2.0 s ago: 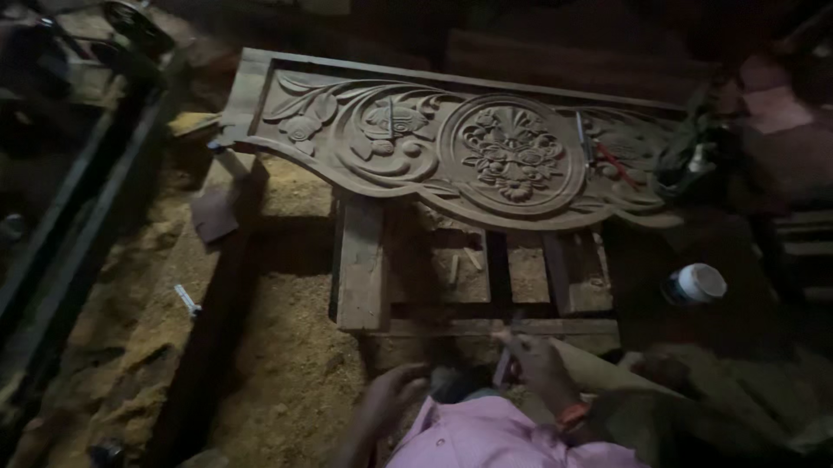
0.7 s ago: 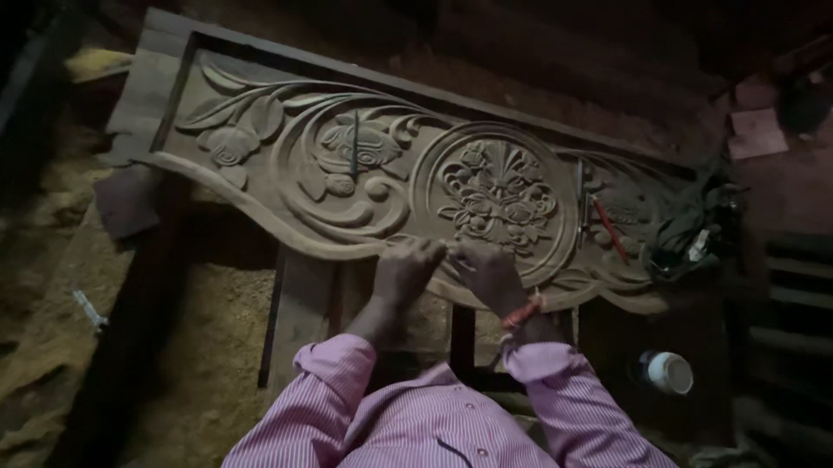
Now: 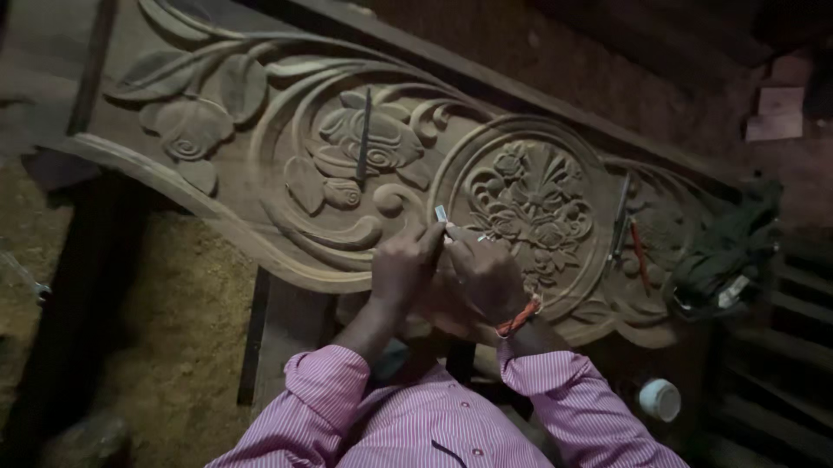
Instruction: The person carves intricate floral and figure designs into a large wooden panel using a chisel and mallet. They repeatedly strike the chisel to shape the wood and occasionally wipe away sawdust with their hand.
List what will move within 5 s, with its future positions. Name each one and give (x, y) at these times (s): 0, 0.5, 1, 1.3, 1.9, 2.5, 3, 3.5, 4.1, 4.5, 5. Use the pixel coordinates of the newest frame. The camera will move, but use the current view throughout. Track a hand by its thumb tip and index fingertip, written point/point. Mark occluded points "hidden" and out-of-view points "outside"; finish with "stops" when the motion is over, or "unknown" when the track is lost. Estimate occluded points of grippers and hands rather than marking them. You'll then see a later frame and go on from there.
small flat metal scraper blade: (442, 218) (463, 283) (471, 297) (479, 296) (487, 228) (476, 289) (486, 279) (462, 282) (478, 292) (494, 300) (593, 301)
left hand: (436, 241)/(441, 222) (460, 306)/(463, 288) (468, 321)/(468, 307) (477, 314)/(472, 305) (454, 219)/(466, 208) (465, 294)/(458, 290) (474, 282)/(460, 280) (460, 304)/(464, 281) (477, 316)/(475, 287) (499, 338)/(495, 300) (495, 362)/(515, 322)
right hand: (449, 259)/(448, 235) (480, 311)/(471, 297) (488, 328)/(493, 320) (498, 317)/(488, 311) (480, 228)/(487, 223) (489, 305)/(489, 293) (497, 295)/(499, 288) (475, 298)/(469, 288) (488, 307)/(474, 290) (519, 317)/(498, 303) (578, 299)/(575, 291)

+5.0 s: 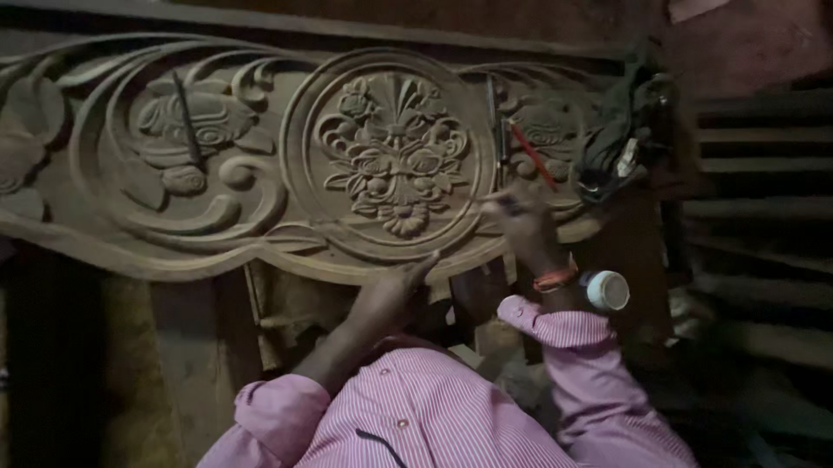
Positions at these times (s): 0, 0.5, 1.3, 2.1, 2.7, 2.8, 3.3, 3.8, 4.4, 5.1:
small flat metal scraper blade: (501, 205) (505, 198) (484, 220) (526, 160) (529, 173) (526, 187) (499, 230) (451, 261) (393, 238) (316, 207)
left hand: (424, 295)/(431, 251) (397, 294)/(404, 252) (375, 297)/(392, 255) (381, 311)/(396, 256) (379, 299)/(397, 259) (380, 299)/(396, 258) (372, 301)/(392, 258) (373, 318)/(375, 279) (379, 319)/(377, 276) (245, 292)/(224, 246)
right hand: (486, 208)/(483, 201) (497, 198)/(502, 190) (456, 225)/(462, 229) (522, 161)/(523, 156) (522, 175)/(526, 168) (516, 185)/(521, 179) (489, 227)/(494, 224) (457, 258)/(459, 252) (420, 251)/(428, 250) (302, 215)/(302, 207)

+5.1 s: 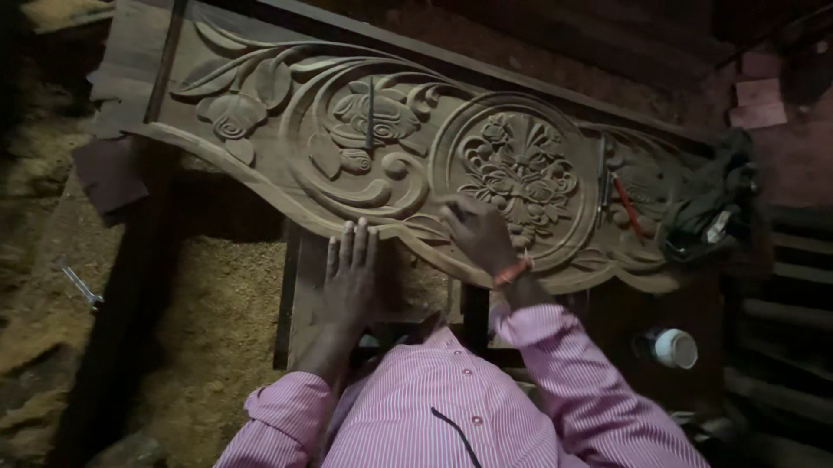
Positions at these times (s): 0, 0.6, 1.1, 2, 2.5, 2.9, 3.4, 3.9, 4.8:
small flat metal scraper blade: (453, 209) (431, 221) (422, 219) (421, 335) (347, 431) (176, 424) (130, 342) (241, 179) (267, 198)
left hand: (367, 271)/(369, 225) (368, 265)/(372, 225) (364, 278)/(362, 229) (334, 426)/(343, 394) outside/(327, 442) outside/(192, 412) (124, 431)/(137, 355) (241, 257)/(252, 188) (245, 269)/(276, 198)
right hand: (442, 214)/(439, 208) (430, 218)/(429, 209) (418, 224)/(415, 222) (420, 336)/(415, 333) (372, 434)/(358, 426) (192, 449)/(197, 432) (137, 394)/(148, 359) (233, 210)/(243, 193) (266, 202)/(267, 196)

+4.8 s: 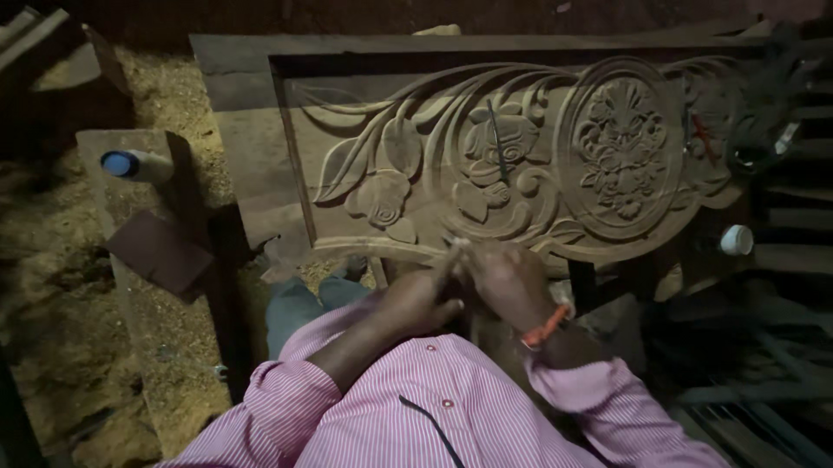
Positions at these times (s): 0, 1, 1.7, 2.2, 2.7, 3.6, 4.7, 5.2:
small flat metal scraper blade: (454, 242) (454, 254) (431, 245) (445, 251) (451, 243) (491, 258) (419, 210) (421, 204)
left hand: (457, 305)/(455, 236) (451, 296)/(451, 238) (442, 295)/(440, 240) (447, 290)/(441, 253) (458, 311)/(460, 253) (492, 321)/(496, 268) (430, 276)/(416, 213) (432, 271)/(415, 207)
right hand: (467, 250)/(462, 243) (456, 256)/(450, 248) (464, 263)/(454, 246) (473, 269)/(465, 256) (482, 261)/(475, 251) (520, 272)/(511, 260) (435, 235)/(432, 217) (443, 235)/(444, 224)

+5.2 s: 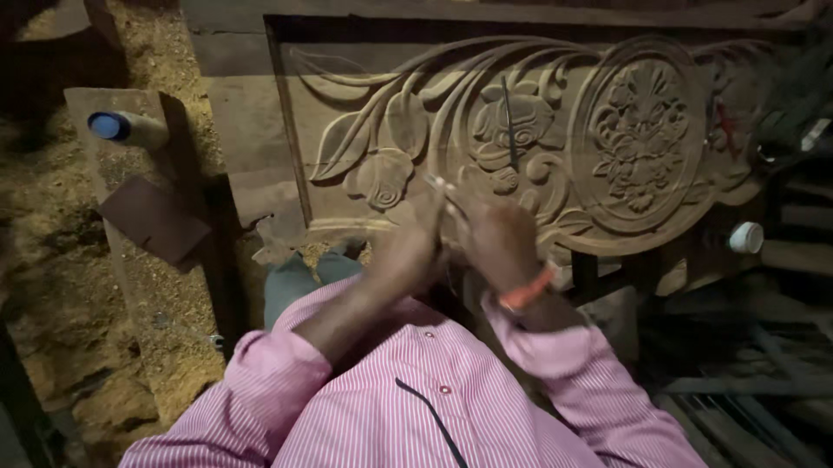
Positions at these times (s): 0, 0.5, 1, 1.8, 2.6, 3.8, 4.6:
small flat metal scraper blade: (437, 183) (430, 176) (440, 188) (431, 155) (403, 199) (418, 164) (409, 197)
left hand: (442, 252)/(429, 185) (433, 225)/(431, 177) (428, 234)/(422, 173) (421, 167)/(415, 163) (399, 220)/(386, 199) (423, 164)/(409, 155) (402, 209)/(397, 202)
right hand: (459, 217)/(460, 205) (441, 205)/(446, 200) (435, 196)/(433, 175) (425, 165)/(438, 155) (418, 192)/(421, 186) (420, 182)/(424, 180) (424, 203)/(425, 200)

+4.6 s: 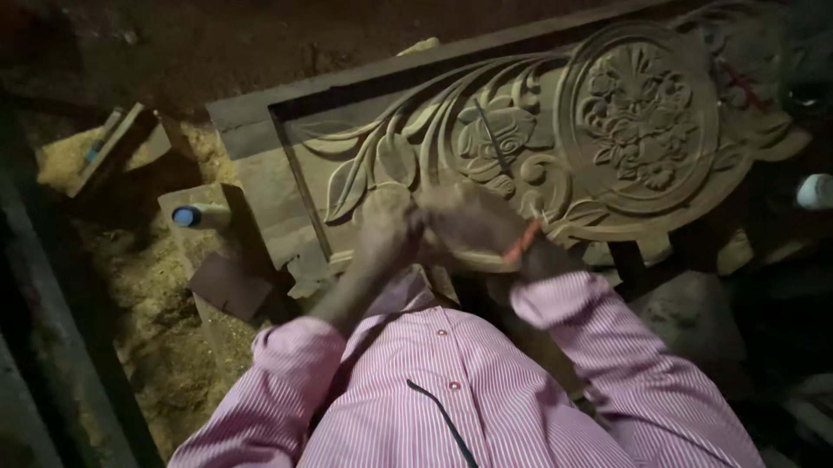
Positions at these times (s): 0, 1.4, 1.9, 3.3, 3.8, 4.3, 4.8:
small flat metal scraper blade: (420, 216) hidden hidden (432, 251) (419, 234) (418, 233) (428, 246)
left hand: (419, 228)/(414, 223) (410, 253)/(400, 238) (425, 262)/(422, 248) (442, 293)/(433, 252) (429, 262)/(424, 242) (430, 254)/(423, 239) (438, 301)/(426, 245)
right hand: (430, 217)/(431, 215) (418, 239)/(410, 234) (437, 256)/(436, 254) (442, 264)/(443, 261) (440, 258)/(431, 256) (433, 252)/(426, 247) (441, 260)/(434, 255)

